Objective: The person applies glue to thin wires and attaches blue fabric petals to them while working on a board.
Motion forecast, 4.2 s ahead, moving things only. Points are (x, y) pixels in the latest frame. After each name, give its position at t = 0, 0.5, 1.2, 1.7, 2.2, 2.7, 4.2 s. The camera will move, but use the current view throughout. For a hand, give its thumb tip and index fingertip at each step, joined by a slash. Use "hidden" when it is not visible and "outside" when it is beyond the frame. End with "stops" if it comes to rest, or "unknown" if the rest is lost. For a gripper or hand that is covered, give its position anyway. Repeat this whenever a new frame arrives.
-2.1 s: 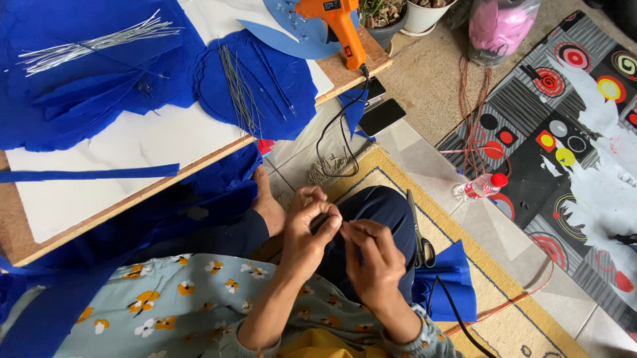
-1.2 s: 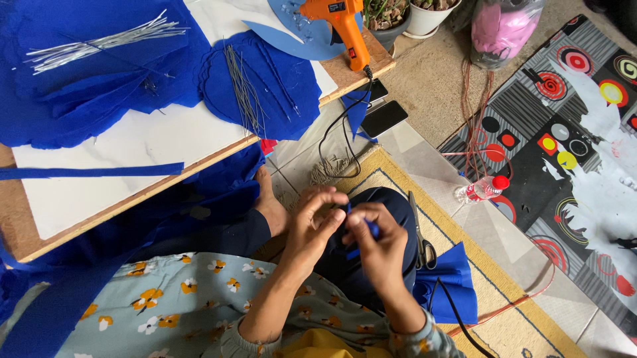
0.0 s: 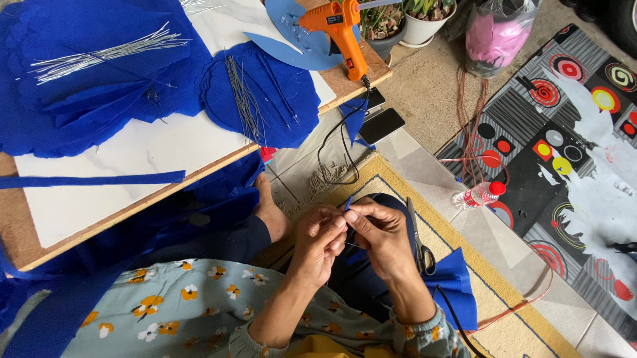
thin metal wire: (343, 229) (326, 207) (332, 207) (331, 206) (338, 207) (337, 244) (340, 246)
narrow blue fabric strip: (349, 206) (341, 209) (343, 208) (335, 202) (353, 211) (347, 228) (343, 231)
left hand: (342, 218)/(342, 218) (327, 210)/(327, 200) (331, 212)/(332, 200) (325, 213)/(327, 207) (330, 213)/(332, 210) (339, 225)/(342, 222) (331, 224)/(328, 225)
right hand: (347, 213)/(345, 213) (352, 220)/(350, 217) (364, 204)/(339, 193) (335, 209)/(338, 223) (339, 204)/(340, 211) (332, 234)/(336, 239) (332, 236)/(335, 238)

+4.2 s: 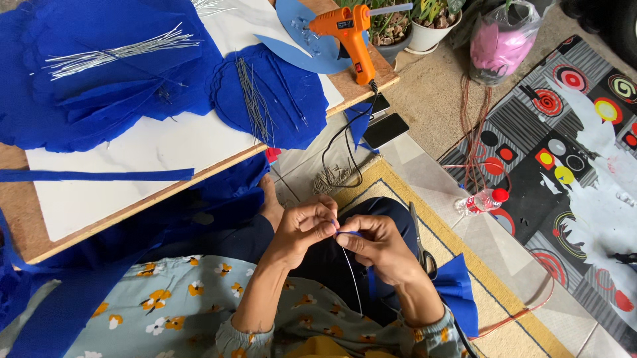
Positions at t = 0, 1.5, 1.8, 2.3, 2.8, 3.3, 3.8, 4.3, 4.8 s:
thin metal wire: (344, 249) (336, 220) (338, 216) (343, 244) (342, 244) (337, 223) (344, 243) (343, 236) (347, 241)
narrow blue fabric strip: (347, 234) (345, 227) (345, 228) (340, 228) (349, 232) (342, 230) (342, 223) (342, 228) (343, 220)
left hand: (336, 227)/(333, 227) (334, 211)/(330, 212) (334, 208)/(331, 209) (336, 218)/(336, 212) (340, 216)/(338, 218) (332, 209)/(330, 210) (342, 226)/(340, 219) (338, 215)/(335, 213) (343, 218)/(344, 213)
right hand: (337, 238)/(340, 241) (341, 229)/(339, 225) (341, 222)/(342, 222) (337, 233)/(341, 240) (336, 234)/(337, 239) (341, 233)/(341, 227) (341, 237)/(348, 244) (347, 233)/(342, 235) (343, 228)/(343, 237)

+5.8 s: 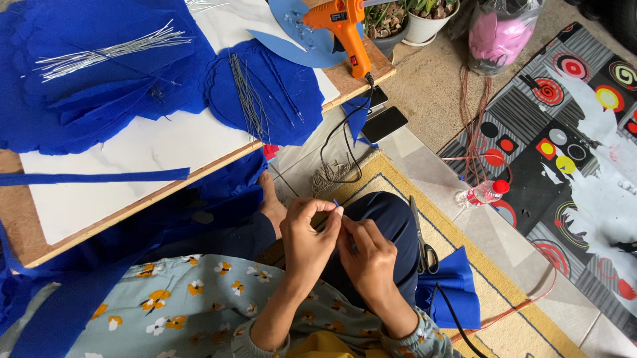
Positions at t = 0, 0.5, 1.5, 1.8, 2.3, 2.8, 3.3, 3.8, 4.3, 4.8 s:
thin metal wire: (341, 216) (343, 219) (336, 211) (335, 211) (336, 212) (357, 223) (368, 234) (346, 238) (334, 226) (306, 201)
narrow blue fabric strip: (339, 211) (350, 225) (345, 218) (346, 219) (338, 214) (363, 227) (375, 237) (343, 231) (337, 225) (334, 200)
left hand: (338, 208)/(334, 209) (344, 212)/(343, 209) (334, 204)/(330, 209) (334, 205)/(329, 208) (336, 204)/(332, 210) (352, 219)/(352, 222) (364, 233)/(364, 233) (347, 234)/(341, 235) (334, 212)/(328, 221) (307, 194)/(305, 197)
right hand: (342, 226)/(342, 218) (343, 222)/(341, 228) (342, 220)/(338, 220) (345, 220)/(341, 215) (339, 224)/(342, 218) (356, 227)/(355, 230) (365, 236)/(364, 236) (344, 242)/(349, 249) (345, 222)/(338, 226) (362, 196)/(358, 192)

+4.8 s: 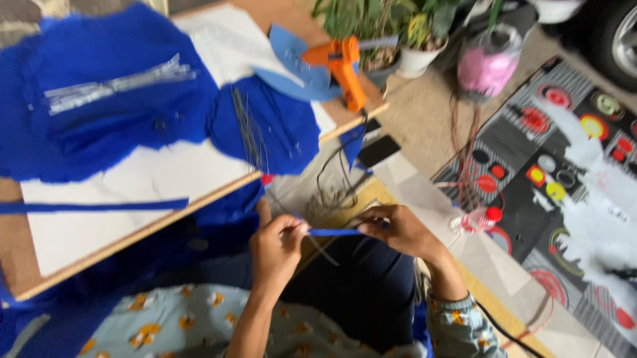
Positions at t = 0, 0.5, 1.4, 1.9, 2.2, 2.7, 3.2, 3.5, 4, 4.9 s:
orange hot glue gun: (340, 63) (339, 66) (356, 62) (389, 42) (410, 64) (376, 213) (334, 249) (331, 249) (332, 251) (335, 253)
thin metal wire: (304, 233) (284, 225) (283, 225) (275, 224) (266, 220) (259, 217) (261, 221) stops
narrow blue fabric strip: (331, 232) (291, 224) (290, 225) (281, 220) (266, 214) (258, 211) (261, 215) (264, 217) stops
left hand: (304, 226)/(302, 228) (281, 221)/(278, 222) (283, 221)/(279, 223) (272, 217)/(270, 220) (256, 214)/(256, 217) (250, 215)/(247, 215) (254, 219)/(253, 226) (256, 222)/(255, 227) (259, 221)/(257, 228) (261, 221)/(258, 227)
right hand: (359, 228)/(355, 224) (327, 85)/(352, 82) (345, 70)/(354, 74) (376, 50)/(382, 50) (404, 72)/(388, 79) (360, 216)/(363, 237) (326, 258)/(333, 257) (323, 258)/(333, 261) (326, 258)/(338, 267) (328, 261)/(337, 261)

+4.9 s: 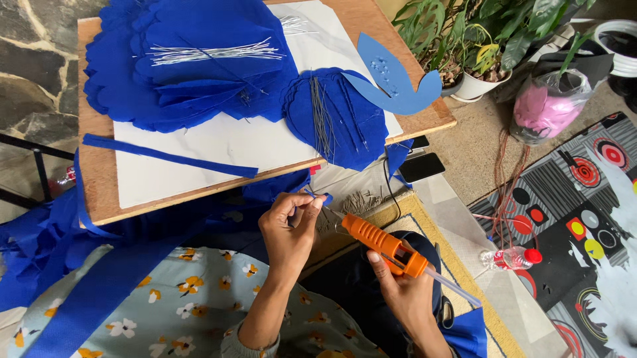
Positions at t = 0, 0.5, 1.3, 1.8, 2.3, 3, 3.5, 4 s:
orange hot glue gun: (387, 247) (386, 249) (390, 248) (409, 237) (442, 200) (413, 66) (420, 72) (420, 72)
thin metal wire: (320, 203) (321, 203) (322, 203) (324, 205) (326, 209) (326, 211) (333, 217) (331, 216)
narrow blue fabric strip: (326, 199) (327, 199) (328, 199) (330, 202) (332, 207) (331, 207) (338, 213) (347, 219)
left hand: (319, 201)/(314, 206) (318, 201)/(313, 207) (320, 202)/(315, 207) (322, 202)/(321, 205) (325, 206)/(322, 204) (324, 205)/(320, 212) (332, 213)/(330, 214) (328, 209)/(323, 210)
right hand: (373, 254)/(379, 256) (372, 255)/(381, 259) (374, 256)/(383, 261) (396, 247)/(392, 241) (449, 202)/(429, 203) (404, 79)/(414, 88) (393, 174)/(366, 178) (361, 227)/(368, 227)

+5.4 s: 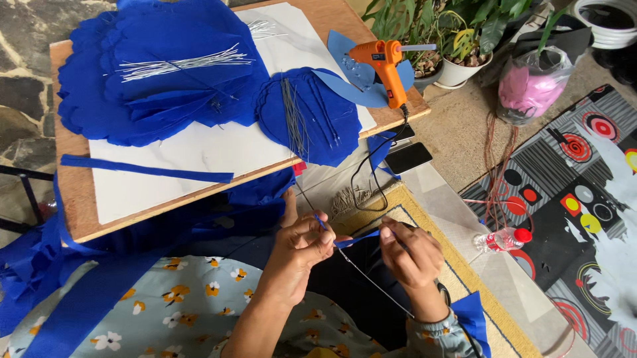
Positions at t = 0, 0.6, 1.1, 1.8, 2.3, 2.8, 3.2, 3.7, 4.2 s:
thin metal wire: (333, 242) (336, 246) (338, 249) (332, 230) (321, 229) (328, 238) (334, 247) (341, 253) (351, 264)
narrow blue fabric strip: (355, 239) (365, 247) (362, 248) (354, 244) (328, 246) (342, 241) (349, 247) (360, 253) (364, 286)
left hand: (335, 237)/(303, 191) (338, 245)/(299, 185) (340, 239)/(331, 252) (323, 221)/(321, 227) (309, 223)/(310, 231) (330, 235)/(324, 235) (334, 239)/(329, 247) (341, 245)/(341, 239) (353, 254)/(353, 253)
right hand: (384, 226)/(390, 240) (400, 250)/(400, 252) (395, 255)/(388, 247) (375, 272)/(370, 264) (339, 277)/(339, 274) (359, 237)/(362, 248) (373, 240)/(376, 245) (382, 252)/(388, 261) (373, 241)/(358, 267)

